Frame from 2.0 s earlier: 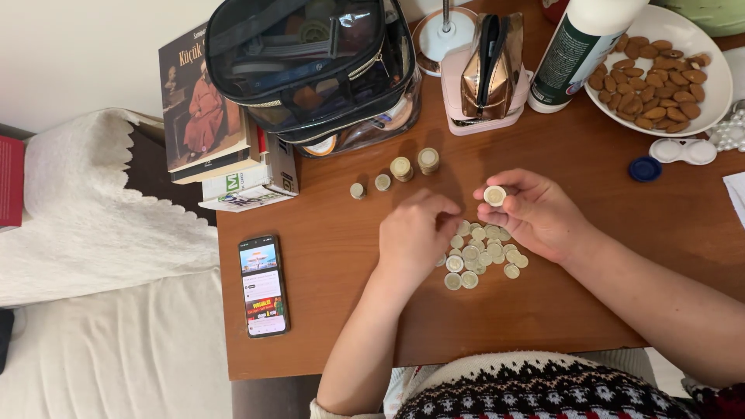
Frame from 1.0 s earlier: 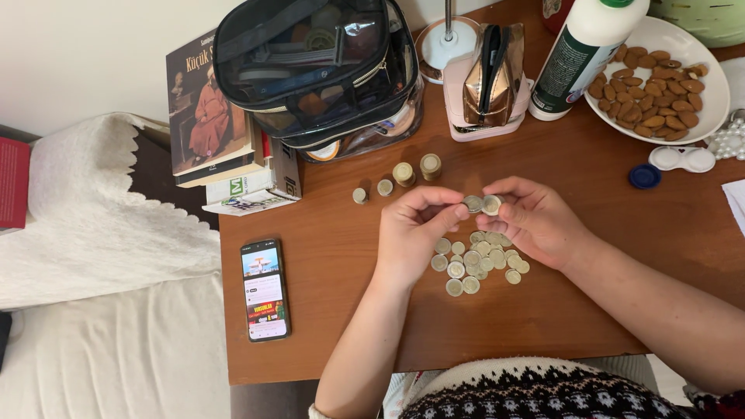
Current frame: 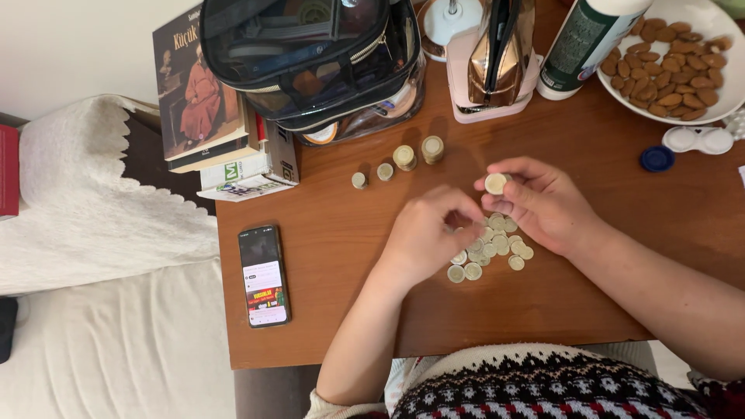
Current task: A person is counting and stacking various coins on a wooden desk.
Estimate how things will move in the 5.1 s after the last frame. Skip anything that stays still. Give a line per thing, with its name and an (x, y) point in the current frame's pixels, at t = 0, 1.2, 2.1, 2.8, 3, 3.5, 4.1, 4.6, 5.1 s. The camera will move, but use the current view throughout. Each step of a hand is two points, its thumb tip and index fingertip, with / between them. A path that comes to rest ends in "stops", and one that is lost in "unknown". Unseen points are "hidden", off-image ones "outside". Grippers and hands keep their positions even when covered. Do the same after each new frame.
small stack of two-tone coins: (496, 184) (496, 199) (497, 213) hidden hidden hidden hidden hidden (387, 164)
left hand: (480, 231)/(475, 219) (478, 209)/(473, 196) (500, 227)/(500, 195) (398, 198)/(395, 175) (382, 180)/(377, 167) (384, 176)/(381, 167) (396, 179)/(384, 149) (398, 176)/(384, 146) (447, 250)/(446, 216)
right hand: (512, 185)/(496, 169) (500, 211)/(486, 188) (511, 217)/(486, 171) (509, 195)/(490, 170) (528, 173)/(502, 163) (534, 169)/(504, 164) (514, 179)/(500, 164) (510, 184)/(498, 166) (497, 247)/(478, 207)

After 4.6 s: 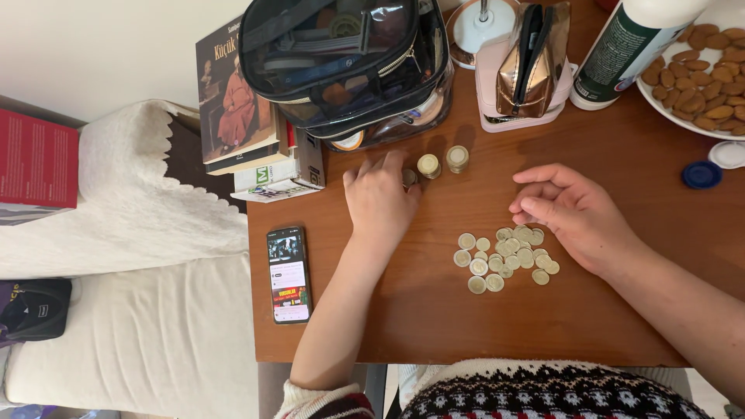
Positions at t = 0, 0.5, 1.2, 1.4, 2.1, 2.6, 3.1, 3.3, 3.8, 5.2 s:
two-tone coin: hidden hidden (499, 229) (498, 226) (494, 215) (488, 226) (532, 228) (518, 228) (503, 224) (501, 257)
two-tone coin: (462, 258) (462, 258) (466, 247) (469, 244) (480, 220) (485, 226) hidden hidden hidden hidden
shiny two-tone coin: (478, 267) (478, 267) (478, 267) (478, 267) (478, 267) (478, 267) (483, 256) (488, 254) (482, 225) hidden
left hand: (415, 189)/(402, 159) (462, 267)/(462, 232) (470, 256)/(469, 232) (469, 254)/(464, 238) (469, 227)/(465, 218) (476, 229)/(468, 222) (483, 267)/(479, 252) (491, 259)/(480, 249) (468, 230)/(468, 220) (477, 275)/(469, 259)
right hand: (531, 203)/(519, 183) (514, 266)/(496, 224) (492, 244)/(493, 222) (483, 245)/(485, 228) (506, 223)/(496, 205) (499, 232)/(494, 218) (542, 233)/(529, 225) (529, 232)/(518, 223) (521, 221)/(497, 215) (510, 264)/(492, 256)

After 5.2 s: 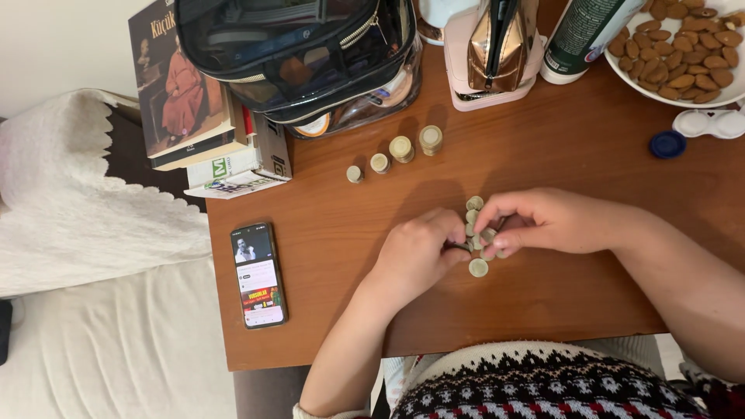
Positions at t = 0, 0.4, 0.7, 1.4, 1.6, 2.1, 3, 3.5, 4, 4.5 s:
two-tone coin: (488, 235) (486, 213) (488, 217) (510, 163) (510, 155) (476, 195) (488, 187) (483, 221) (489, 224) (477, 227)
two-tone coin: (478, 268) (478, 268) (478, 268) (478, 268) (482, 269) (468, 256) (466, 208) (477, 220) hidden hidden
left hand: (465, 256)/(456, 240) (455, 215)/(456, 206) (463, 219)/(462, 210) (485, 268)/(475, 247) (485, 285)/(482, 261) (472, 270)/(454, 251) (460, 219)/(453, 209) (471, 222)/(465, 216) (485, 240)/(483, 211) (474, 240)/(469, 213)
right hand: (497, 242)/(478, 235) (501, 214)/(477, 206) (501, 220)/(477, 206) (526, 167)/(508, 150) (521, 158)/(507, 143) (486, 204)/(469, 187) (500, 197)/(484, 176) (492, 233)/(473, 211) (497, 237)/(475, 198) (496, 243)/(474, 198)

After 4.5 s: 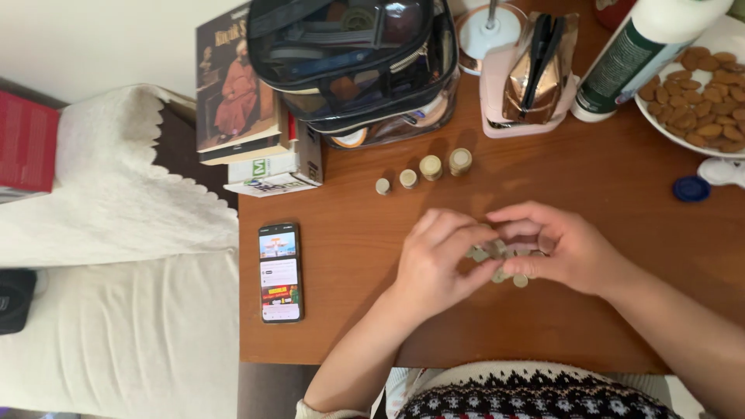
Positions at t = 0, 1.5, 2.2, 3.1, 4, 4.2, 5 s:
left hand: (492, 261)/(489, 234) (467, 241)/(468, 214) (475, 269)/(476, 248) (483, 232)/(477, 225) (490, 239)/(482, 232) (493, 242)/(484, 235) (488, 218)/(490, 205)
right hand: (511, 267)/(492, 222) (523, 264)/(521, 232) (528, 272)/(520, 246) (551, 272)/(551, 258) (514, 277)/(513, 259) (516, 276)/(518, 261) (512, 274)/(494, 258)

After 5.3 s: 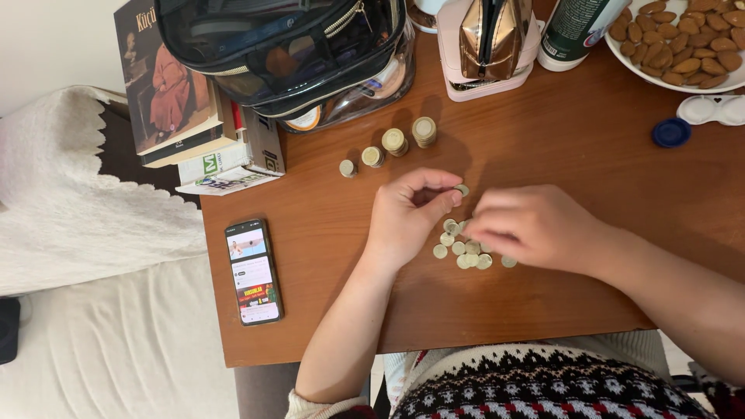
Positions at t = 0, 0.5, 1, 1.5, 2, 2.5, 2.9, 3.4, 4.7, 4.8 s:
small brass coin: (461, 191) (473, 193) (486, 207) hidden hidden hidden hidden hidden hidden hidden
small bunch of brass coins: hidden (485, 193) (488, 208) (511, 159) (494, 181) (486, 203) (498, 183) (502, 156) (480, 202) (480, 205)
left hand: (456, 196)/(457, 182) (461, 200)/(461, 186) (478, 210)/(465, 200) (493, 238)/(492, 223) (468, 205)/(464, 197) (470, 210)/(467, 201) (482, 210)/(467, 207) (516, 243)/(512, 233) (469, 208)/(466, 196) (471, 208)/(461, 200)
right hand: (479, 241)/(473, 235) (503, 191)/(482, 185) (496, 215)/(487, 202) (523, 158)/(508, 151) (510, 183)/(494, 171) (501, 206)/(482, 193) (511, 188)/(493, 168) (513, 157)/(501, 144) (494, 202)/(477, 192) (495, 204)/(477, 195)

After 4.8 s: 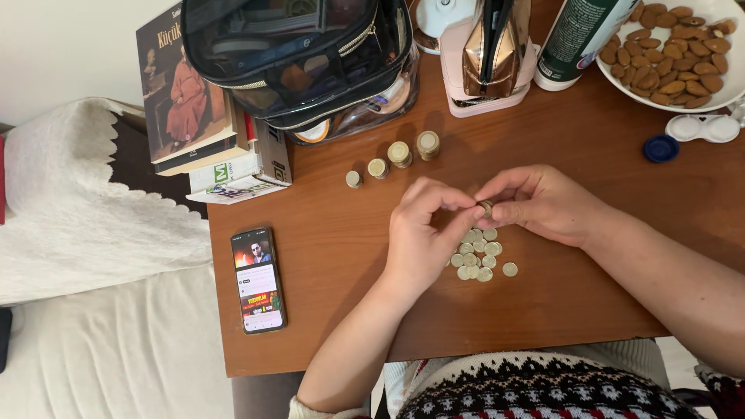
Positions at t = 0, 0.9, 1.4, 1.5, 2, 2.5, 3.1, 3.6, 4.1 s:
small bunch of brass coins: (485, 208) (499, 178) (495, 187) (492, 189) (490, 200) (488, 205) (484, 210) stops
left hand: (477, 210)/(468, 203) (492, 261)/(497, 245) (492, 231)/(487, 223) (475, 213)/(474, 201) (473, 208)/(472, 201) (475, 215)/(474, 205) (470, 219)/(467, 215) (478, 216)/(463, 208) (489, 226)/(487, 197)
right hand: (499, 209)/(482, 200) (514, 175)/(493, 170) (510, 190)/(493, 177) (509, 192)/(489, 179) (506, 205)/(485, 190) (486, 221)/(472, 205) (484, 226)/(472, 202) (494, 220)/(480, 202) (497, 215)/(478, 187)

